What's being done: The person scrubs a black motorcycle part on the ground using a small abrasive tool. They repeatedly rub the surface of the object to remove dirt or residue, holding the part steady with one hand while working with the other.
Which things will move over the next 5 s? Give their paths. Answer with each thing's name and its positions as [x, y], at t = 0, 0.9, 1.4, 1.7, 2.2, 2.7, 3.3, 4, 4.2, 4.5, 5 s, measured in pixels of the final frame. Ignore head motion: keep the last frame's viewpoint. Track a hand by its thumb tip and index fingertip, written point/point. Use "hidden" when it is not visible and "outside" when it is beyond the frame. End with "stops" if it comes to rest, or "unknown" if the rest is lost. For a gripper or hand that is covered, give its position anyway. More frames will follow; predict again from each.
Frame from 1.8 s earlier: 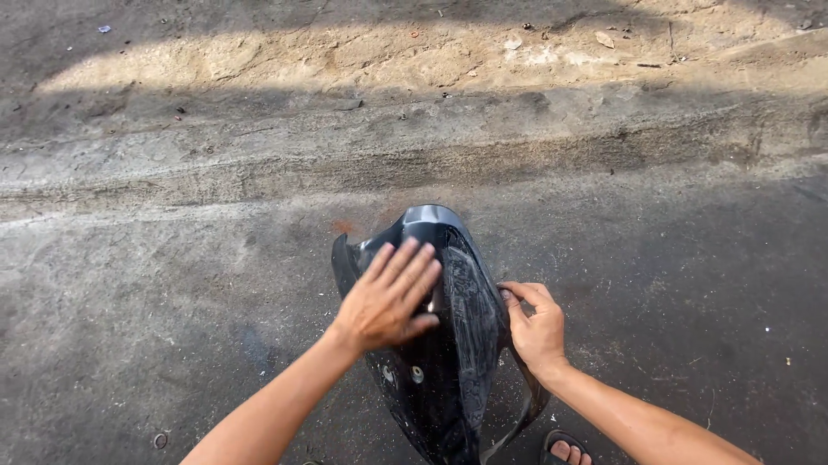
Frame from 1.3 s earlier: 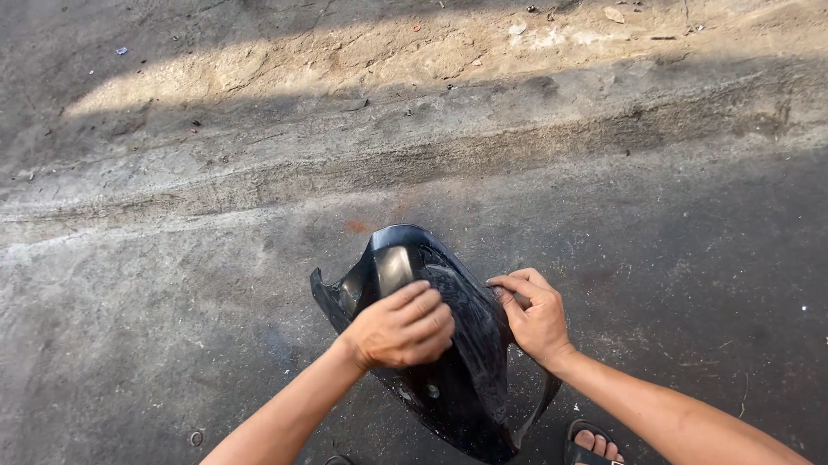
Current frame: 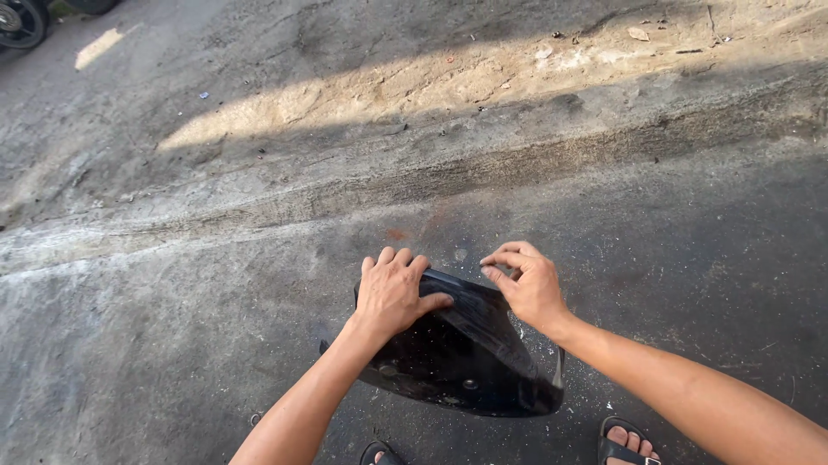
black motorcycle fender: [453, 346] [448, 343] [444, 337] [438, 336] [440, 333] [435, 322] [426, 327] stops
small piece of sandpaper: [489, 267] [460, 284] [471, 286] [453, 305] [460, 299] [456, 302] [444, 309] [449, 304] [459, 295] [455, 303] [455, 302]
left hand: [450, 300]/[422, 271] [415, 307]/[416, 268] [434, 294]/[399, 264] [432, 291]/[386, 264] [409, 288]/[387, 274] [429, 272]/[392, 274] [435, 267]/[402, 268] stops
right hand: [483, 272]/[483, 263] [462, 286]/[456, 276] [469, 289]/[471, 279] [451, 307]/[451, 298] [457, 305]/[458, 297] [458, 306]/[452, 299] [446, 308]/[439, 305] [453, 303]/[445, 302] [463, 294]/[455, 292] [457, 302]/[450, 300] [459, 303]/[451, 300]

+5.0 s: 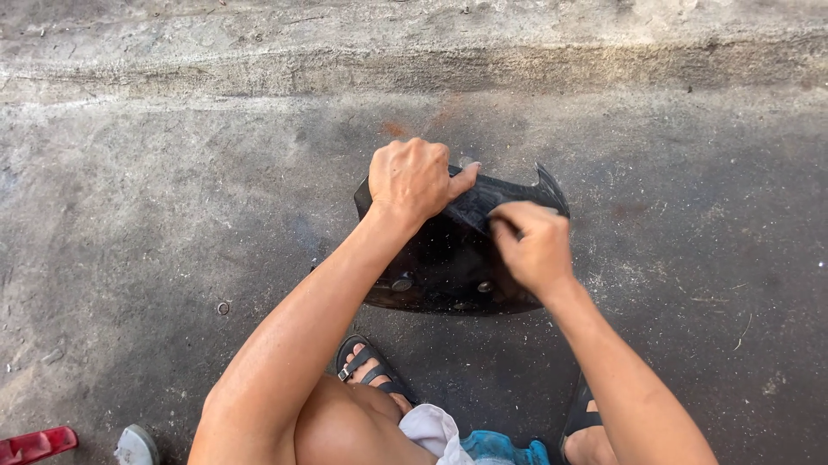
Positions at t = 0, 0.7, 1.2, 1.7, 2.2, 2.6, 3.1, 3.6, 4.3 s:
right hand: [496, 221]/[488, 217] [494, 222]/[484, 219] [493, 221]/[483, 217] [491, 218]/[482, 214] [488, 220]/[478, 216] [485, 223]/[477, 219] [483, 226]/[473, 222] [492, 220]/[481, 216] [492, 219]/[480, 215]

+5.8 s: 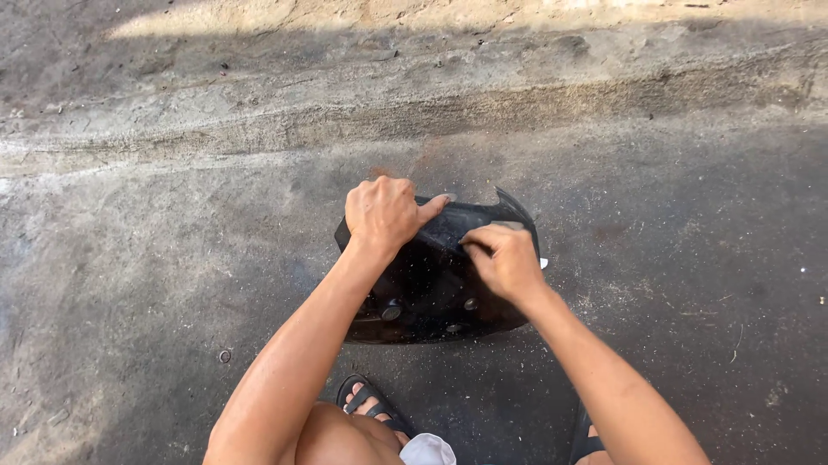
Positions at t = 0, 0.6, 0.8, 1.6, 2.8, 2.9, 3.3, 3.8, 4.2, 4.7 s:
small piece of sandpaper: [464, 245] [457, 250] [455, 250] [457, 232] [454, 233] [447, 244] [459, 232] [467, 235] [465, 243] [470, 234]
right hand: [471, 247]/[463, 243] [464, 253]/[453, 250] [462, 257]/[450, 252] [464, 239]/[452, 233] [462, 236]/[451, 233] [455, 248]/[441, 247] [466, 237]/[453, 233] [474, 240]/[465, 235] [472, 247]/[461, 243] [476, 240]/[466, 235]

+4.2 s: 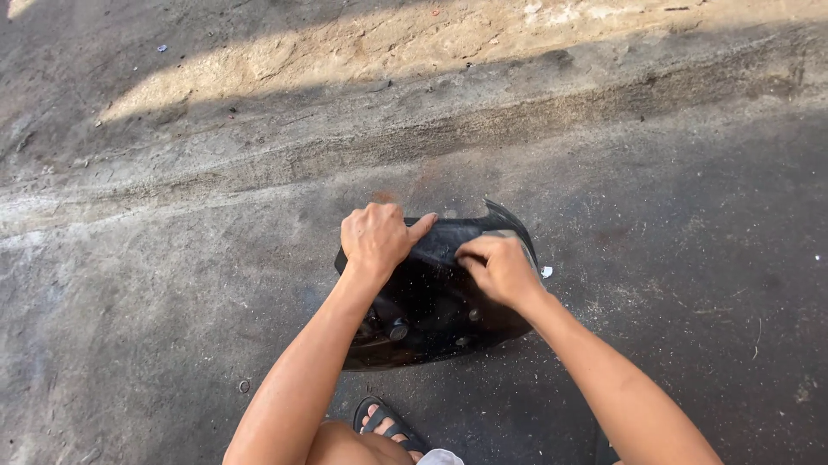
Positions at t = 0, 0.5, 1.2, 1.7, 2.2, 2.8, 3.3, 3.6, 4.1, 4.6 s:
black motorcycle fender: [437, 292] [437, 293] [448, 293] [441, 287] [445, 291] [444, 304] [444, 311] stops
small piece of sandpaper: [459, 257] [464, 248] [510, 215] [514, 219] [514, 223] [508, 227] stops
left hand: [434, 219]/[393, 228] [435, 218]/[393, 229] [449, 231]/[418, 231] [486, 354]/[507, 301] [445, 301]/[425, 238] [428, 279]/[410, 245] [444, 307]/[427, 262] [430, 303]/[422, 267] [435, 301]/[421, 269] [424, 300]/[423, 269]
right hand: [467, 261]/[456, 257] [470, 254]/[460, 249] [515, 217]/[506, 213] [524, 219]/[513, 222] [523, 222]/[514, 223] stops

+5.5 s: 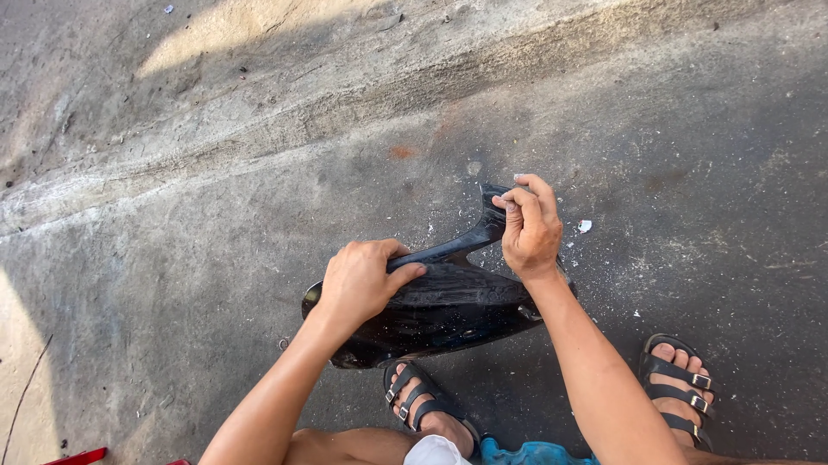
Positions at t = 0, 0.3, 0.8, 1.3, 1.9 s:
black motorcycle fender: [432, 307] [440, 291] [440, 288] [447, 290] [441, 276]
small piece of sandpaper: [502, 201] [517, 194] [535, 195] [553, 192] [471, 233]
left hand: [415, 272]/[404, 261] [371, 276]/[371, 251] [392, 278]/[380, 246] [387, 271]/[390, 241] [412, 246]/[390, 206]
right hand: [511, 197]/[503, 199] [526, 188]/[519, 191] [551, 190]/[541, 192] [568, 187]/[557, 187] [469, 234]/[472, 221]

